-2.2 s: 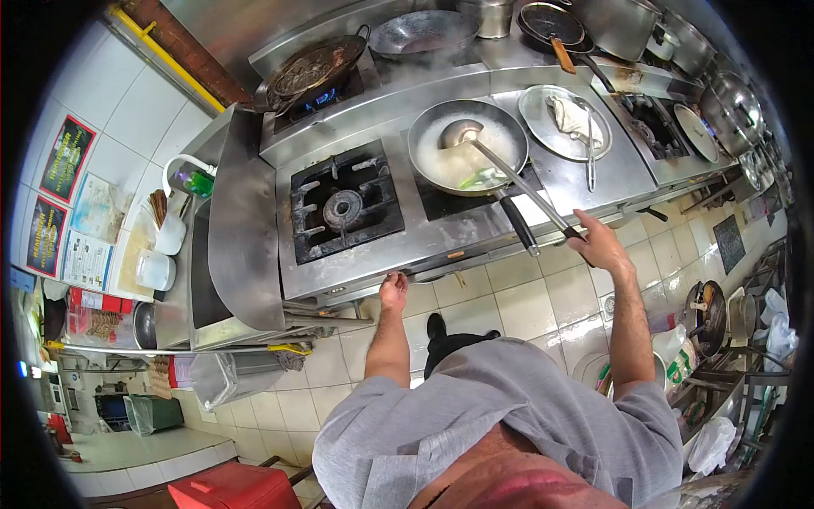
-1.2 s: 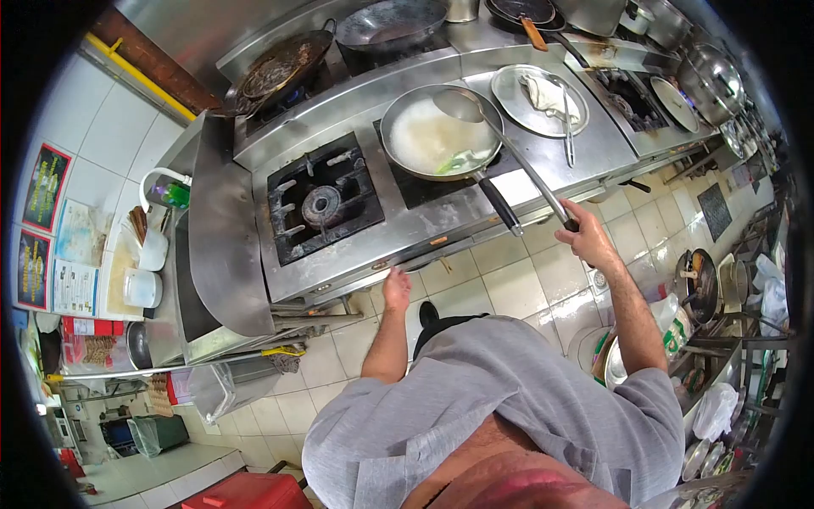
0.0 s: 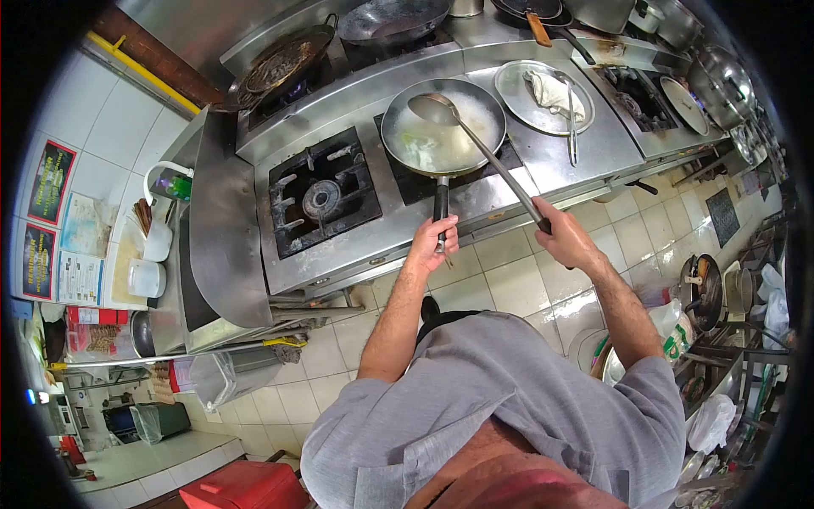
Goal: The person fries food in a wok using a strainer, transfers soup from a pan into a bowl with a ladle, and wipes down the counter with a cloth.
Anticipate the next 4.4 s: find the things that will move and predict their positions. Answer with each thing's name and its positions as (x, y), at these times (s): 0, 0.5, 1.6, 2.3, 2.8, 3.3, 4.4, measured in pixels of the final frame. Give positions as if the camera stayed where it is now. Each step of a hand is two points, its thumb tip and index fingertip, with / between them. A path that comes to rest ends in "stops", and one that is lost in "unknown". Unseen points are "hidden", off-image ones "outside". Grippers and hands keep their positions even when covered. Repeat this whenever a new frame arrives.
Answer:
steel ladle with wooden handle: (493, 162) (472, 180) (475, 239) (429, 250) (420, 247) (476, 466) outside
green leafy vegetable: (417, 141) (410, 146) (436, 171) (407, 181) (390, 172) (520, 354) hidden
left hand: (454, 216)/(450, 223) (423, 236)/(444, 241) (383, 306)/(382, 311) (366, 315)/(365, 319) (369, 323)/(366, 328) (391, 320)/(384, 321) (482, 436)/(483, 427)
right hand: (540, 232)/(535, 198) (513, 223)/(507, 206) (491, 318)/(499, 277) (428, 328)/(446, 293) (422, 320)/(442, 289) (447, 490)/(464, 468) outside

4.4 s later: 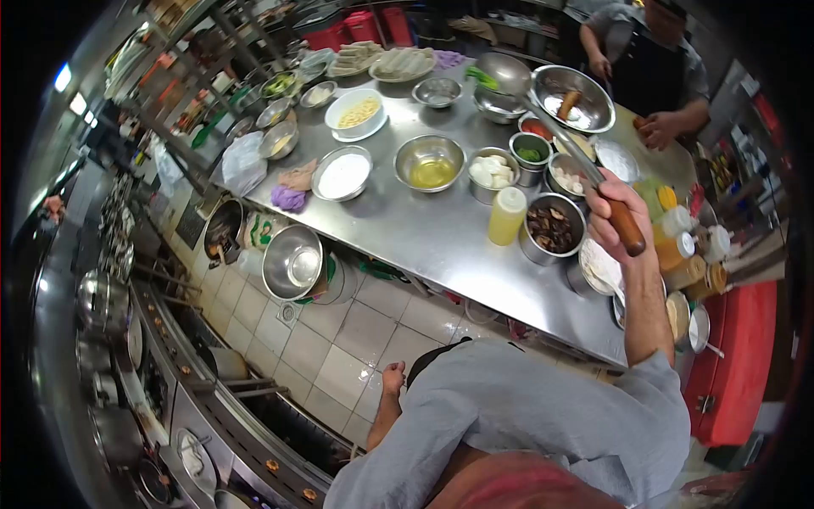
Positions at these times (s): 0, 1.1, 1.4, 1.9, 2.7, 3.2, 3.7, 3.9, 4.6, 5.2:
steel ladle with wooden handle: (560, 137) (373, 108) (383, 142) (368, 201) (233, 474) (232, 507) outside (221, 505) (218, 496) (224, 507)
frying pan with black handle: (232, 501) (232, 501) (232, 501) (232, 501) (232, 501) (232, 501) outside outside stops
left hand: (403, 362)/(401, 365) (353, 339)/(354, 345) (328, 205)/(325, 212) (342, 211)/(334, 209) (398, 468)/(399, 467) (321, 495)/(322, 491) outside/(263, 507) outside/(259, 505) outside/(263, 504) (342, 496)/(350, 491)
right hand: (605, 184)/(596, 168) (408, 152)/(408, 130) (425, 188)/(418, 167) (445, 265)/(424, 234) (273, 470)/(255, 457) (247, 495)/(235, 493) (232, 500)/(233, 500) (227, 486)/(231, 491) (226, 470)/(218, 475) (215, 484)/(217, 484)

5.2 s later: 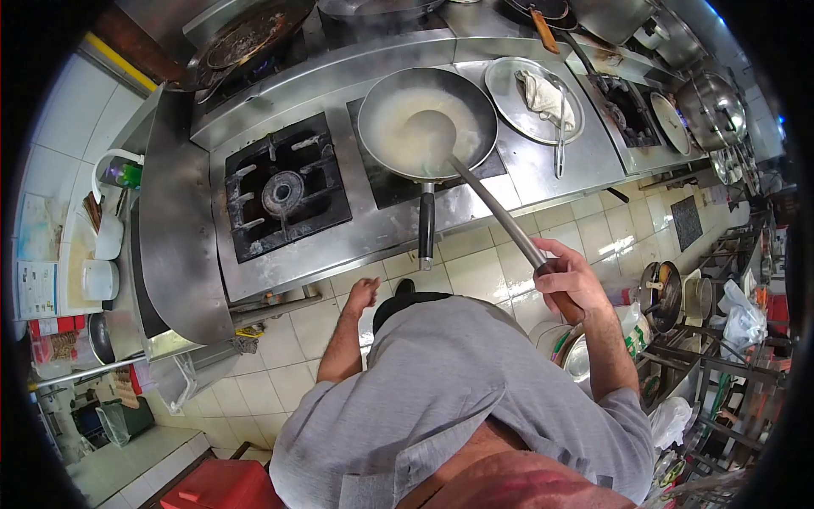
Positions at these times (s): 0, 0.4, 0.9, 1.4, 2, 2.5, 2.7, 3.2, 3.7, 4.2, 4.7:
steel ladle with wooden handle: (490, 204) (480, 193) (519, 166) (496, 204) (480, 210) (475, 216) (468, 213) (503, 224) (614, 407) outside outside
green leafy vegetable: (466, 143) (466, 143) (466, 143) (431, 163) (416, 152) (410, 151) (410, 145) (446, 121) (646, 338) outside outside
left hand: (379, 280)/(378, 287) (366, 300)/(365, 307) (373, 286)/(369, 291) (372, 289)/(369, 294) (370, 289)/(367, 295) (370, 288)/(367, 292) (368, 288)/(365, 292) (375, 283)/(371, 286) (398, 333)/(393, 333) (442, 345)/(437, 341) (452, 361)/(446, 355)
right hand: (540, 285)/(531, 243) (525, 277)/(516, 235) (562, 271)/(561, 225) (554, 281)/(540, 239) (540, 311)/(530, 260) (536, 327)/(529, 275) (523, 333)/(519, 280) (518, 333)/(523, 281) (576, 482)/(598, 445) outside outside

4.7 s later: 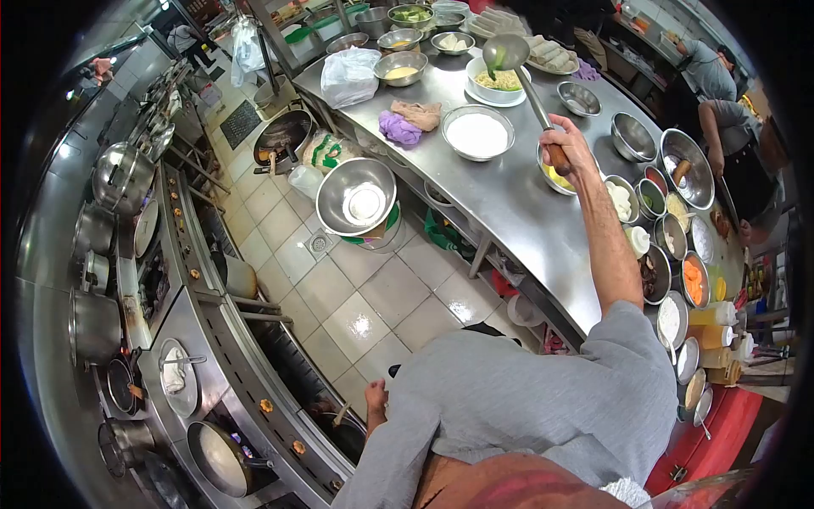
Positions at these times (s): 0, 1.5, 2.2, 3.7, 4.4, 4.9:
steel ladle with wooden handle: (530, 95) (214, 450) (206, 448) (206, 446) (210, 454) (209, 457)
left hand: (379, 377)/(379, 381) (372, 455)/(380, 455) (364, 449)/(372, 448) stops
right hand: (544, 137)/(546, 119) (248, 431)/(228, 427) (230, 428)/(215, 426) (212, 423)/(208, 421) (228, 430)/(216, 430) (216, 436)/(212, 434)

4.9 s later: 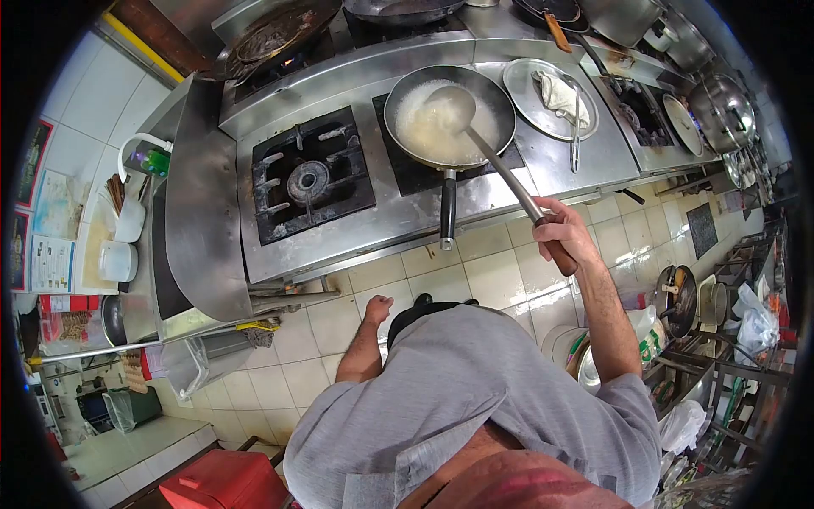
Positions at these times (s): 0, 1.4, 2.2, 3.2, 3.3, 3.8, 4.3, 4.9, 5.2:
steel ladle with wooden handle: (500, 168) (489, 211) (472, 210) (578, 317) (611, 392) outside outside outside outside
white fish balls: hidden (416, 145) (404, 145) (578, 199) (657, 307) outside outside outside outside
left hand: (392, 298)/(388, 301) (391, 299)/(387, 301) (389, 290)/(386, 295) (406, 308)/(401, 310) (416, 322)/(411, 323) (461, 364)/(456, 359) (470, 378)/(465, 372) (457, 380)/(452, 372) (456, 377)/(451, 371)
right hand: (540, 234)/(532, 201) (534, 309)/(528, 262) (514, 316)/(514, 269) (561, 404)/(573, 355) (570, 455)/(588, 408) outside outside outside outside

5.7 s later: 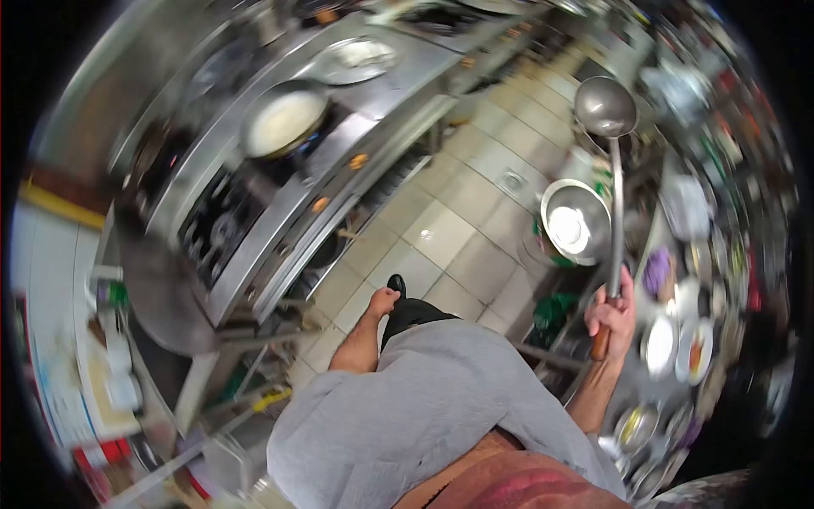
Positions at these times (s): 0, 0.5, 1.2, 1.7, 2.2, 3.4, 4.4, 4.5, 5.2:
steel ladle with wooden handle: (617, 204) (319, 115) (285, 123) (322, 91) (322, 87) (348, 129) (550, 367) (558, 377) (560, 392)
frying pan with black handle: (285, 120) (285, 120) (285, 120) (285, 120) (285, 120) (306, 123) (515, 234) (533, 245) (576, 276)
left hand: (398, 292)/(394, 297) (330, 226)/(326, 232) (319, 208)/(325, 203) (318, 208)/(322, 205) (323, 205)/(321, 207) (303, 197)/(298, 196) (433, 349)/(432, 337) (443, 352)/(443, 340) (472, 339)/(477, 328)
right hand: (599, 310)/(617, 263) (364, 160)/(354, 128) (326, 137)/(315, 126) (364, 119)/(356, 99) (363, 119)/(358, 98) (355, 216)/(371, 173) (484, 467)/(523, 436) (485, 472)/(525, 443) (479, 478)/(523, 456)

